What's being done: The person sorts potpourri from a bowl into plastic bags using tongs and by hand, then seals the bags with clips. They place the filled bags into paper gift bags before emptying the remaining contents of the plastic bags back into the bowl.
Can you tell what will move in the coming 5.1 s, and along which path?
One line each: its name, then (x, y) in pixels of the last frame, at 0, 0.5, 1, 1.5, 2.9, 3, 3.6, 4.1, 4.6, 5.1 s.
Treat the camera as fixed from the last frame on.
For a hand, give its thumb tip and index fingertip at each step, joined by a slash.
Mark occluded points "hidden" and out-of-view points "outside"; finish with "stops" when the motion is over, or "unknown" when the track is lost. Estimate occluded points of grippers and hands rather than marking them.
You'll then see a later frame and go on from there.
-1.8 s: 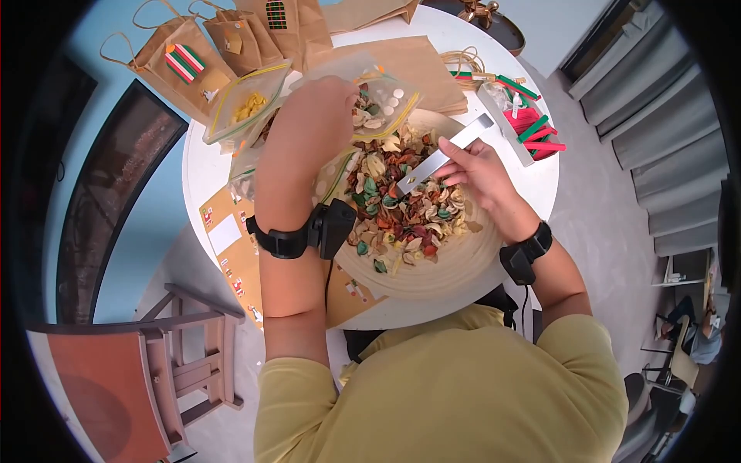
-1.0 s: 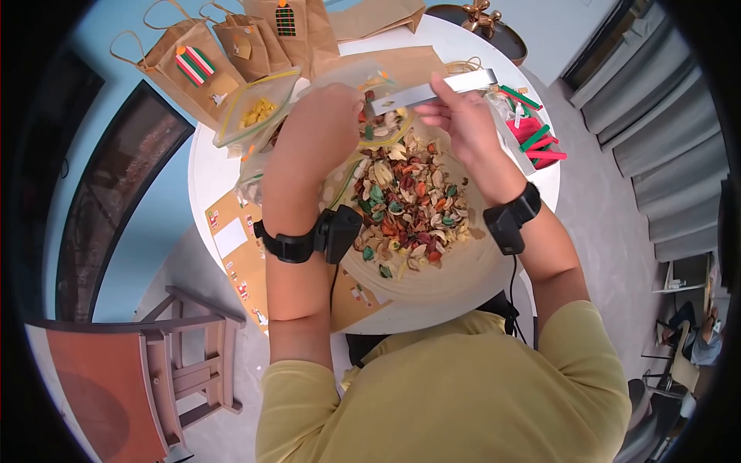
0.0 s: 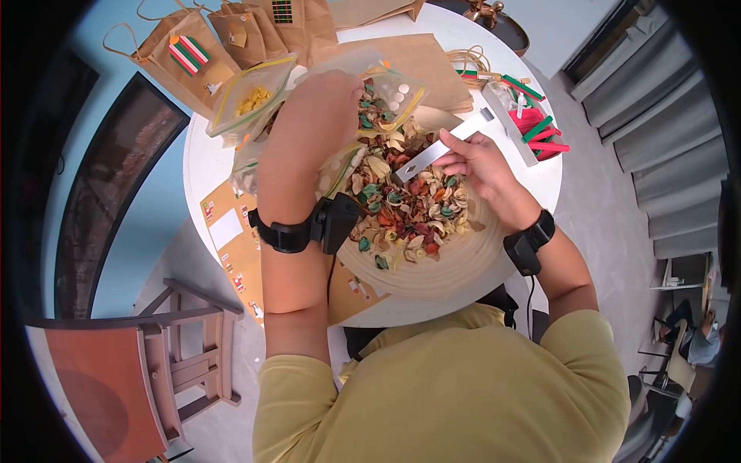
metal tongs: (443, 146) (457, 118) (487, 115) (451, 171) (476, 128) (461, 134) (453, 147) (434, 74) (507, 163) (508, 143)
clear zip bag of mixed potpourri: (376, 100) (376, 96) (375, 96) (377, 95) (376, 94) (376, 94) (377, 94) (368, 87) (386, 98) (372, 92)
left hand: (353, 92)/(355, 87) (354, 93)/(356, 88) (353, 93)/(355, 90) (355, 96)/(356, 91) (351, 93)/(350, 89) (351, 94)/(350, 89) (349, 95)/(348, 92) (351, 94)/(351, 89) (398, 103)/(401, 92) (379, 177)/(382, 170)
right hand: (442, 131)/(450, 142) (462, 100)/(458, 110) (491, 99)/(491, 103) (452, 155)/(450, 164) (476, 112)/(476, 121) (464, 119)/(462, 128) (452, 132)/(453, 140) (440, 62)/(433, 70) (500, 163)/(505, 148) (500, 145)/(502, 139)

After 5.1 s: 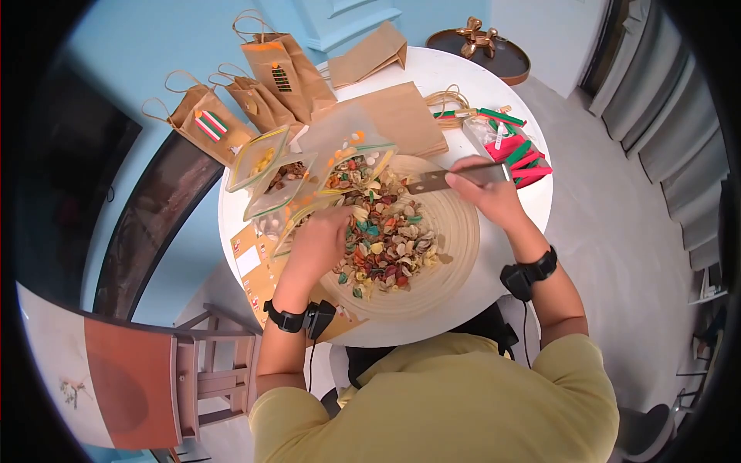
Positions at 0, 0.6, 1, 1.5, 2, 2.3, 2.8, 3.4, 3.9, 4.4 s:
metal tongs: (459, 178) (450, 139) (450, 138) (454, 136) (452, 136) (450, 137) (433, 147) (429, 180) (405, 175) (397, 208)
clear zip bag of mixed potpourri: (351, 153) (351, 153) (349, 139) (346, 138) (332, 100) (339, 131) (349, 148) stops
left hand: (345, 221)/(348, 215) (344, 189)/(339, 181) (334, 173)/(326, 170) (336, 177)/(332, 176) (318, 109)/(317, 108) (335, 165)/(338, 160) (328, 232)/(329, 218) (324, 275)/(315, 261) (358, 245)/(321, 221) (376, 251)/(338, 210)
right hand: (448, 182)/(453, 175) (452, 120)/(449, 137) (453, 119)/(452, 136) (459, 116)/(456, 134) (459, 117)/(454, 131) (457, 117)/(451, 129) (436, 135)/(435, 133) (454, 187)/(452, 167) (433, 176)/(428, 163) (424, 198)/(412, 187)

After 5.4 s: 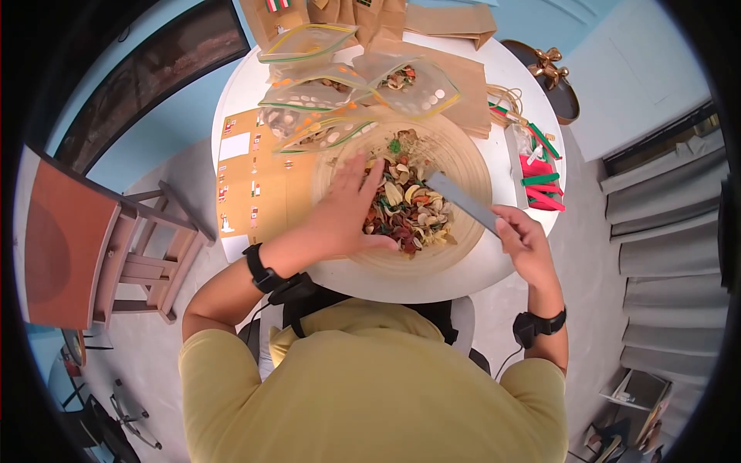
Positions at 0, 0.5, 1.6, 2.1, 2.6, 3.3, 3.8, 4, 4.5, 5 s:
metal tongs: (469, 205) (452, 235) (497, 220) (507, 235) (494, 206) (453, 187) (458, 188) (467, 180) (481, 94) (477, 167)
left hand: (394, 249)/(380, 164) (413, 248)/(393, 167) (390, 249)/(390, 162) (389, 245)/(374, 162) (389, 238)/(365, 162) (400, 230)/(386, 170) (401, 221)/(393, 169) (403, 219)/(390, 166) (404, 221)/(392, 169) (404, 220)/(385, 150)
right hand: (493, 226)/(489, 215) (459, 267)/(461, 249) (506, 252)/(510, 236) (520, 238)/(530, 221) (484, 207)/(489, 202) (460, 179)/(451, 182) (465, 182)/(455, 181) (482, 173)/(470, 175) (483, 89)/(479, 93) (487, 159)/(481, 168)

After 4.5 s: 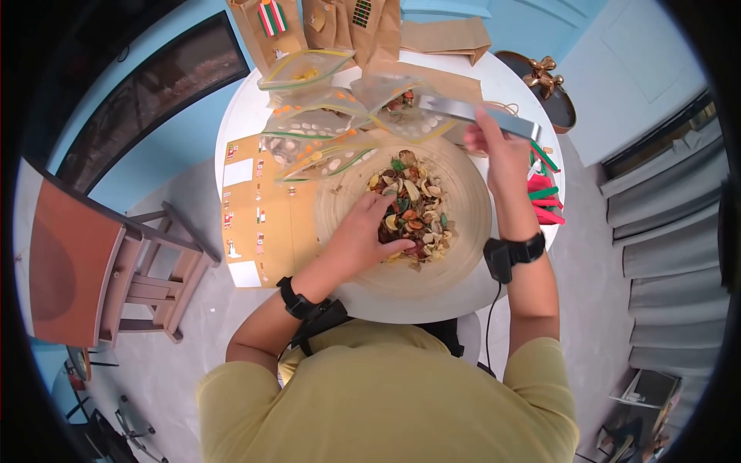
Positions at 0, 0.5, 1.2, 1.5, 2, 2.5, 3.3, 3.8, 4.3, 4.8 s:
metal tongs: (478, 117) (476, 188) (466, 191) (478, 131) (499, 176) (450, 185) (476, 118) (495, 191) (462, 204) (472, 182)
left hand: (407, 244)/(394, 195) (407, 243)/(386, 176) (402, 240)/(387, 184) (404, 239)/(388, 185) (403, 236)/(382, 175) (406, 230)/(390, 170) (400, 234)/(381, 178) (396, 239)/(374, 185) (401, 244)/(389, 195) (395, 245)/(382, 195)
right hand: (480, 112)/(476, 115) (486, 180)/(481, 188) (476, 184)/(470, 189) (488, 127)/(480, 134) (505, 168)/(501, 173) (455, 179)/(449, 181) (482, 118)/(474, 121) (501, 182)/(498, 190) (469, 196)/(462, 197) (486, 171)/(482, 180)

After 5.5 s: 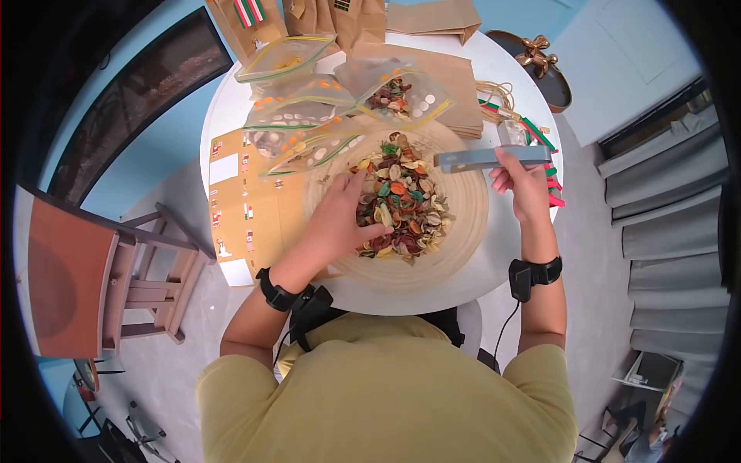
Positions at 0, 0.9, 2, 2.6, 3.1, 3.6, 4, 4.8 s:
metal tongs: (492, 159) (462, 155) (446, 196) (465, 153) (497, 153) (483, 189) (457, 160) (515, 205)
left hand: (386, 229)/(364, 173) (380, 229)/(363, 171) (391, 242)/(376, 188) (380, 242)/(366, 194) (384, 243)/(365, 190) (385, 249)/(368, 190) (377, 249)/(368, 170) (372, 244)/(368, 172)
right hand: (497, 149)/(495, 159) (475, 145)/(470, 146) (451, 189)/(446, 187) (479, 144)/(471, 153) (498, 141)/(498, 145) (461, 192)/(471, 184) (443, 168)/(448, 147) (494, 213)/(500, 195)

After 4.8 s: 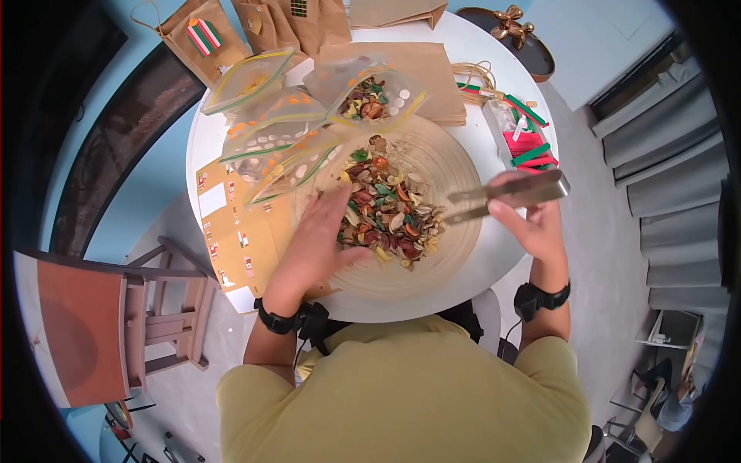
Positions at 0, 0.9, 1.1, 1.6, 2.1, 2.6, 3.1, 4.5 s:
metal tongs: (507, 197) (455, 175) (429, 183) (438, 182) (433, 100) (471, 143) (422, 157) (429, 162)
left hand: (367, 255)/(351, 183) (381, 240)/(350, 184) (383, 237)/(357, 184) (374, 233)/(356, 188) (371, 235)/(355, 190) (370, 231)/(343, 177) (378, 230)/(353, 176) (363, 238)/(345, 191)
right hand: (486, 208)/(490, 188) (458, 164)/(455, 164) (427, 173)/(425, 170) (442, 170)/(438, 172) (445, 86)/(437, 93) (473, 129)/(475, 131) (424, 142)/(423, 153) (437, 142)/(435, 155)

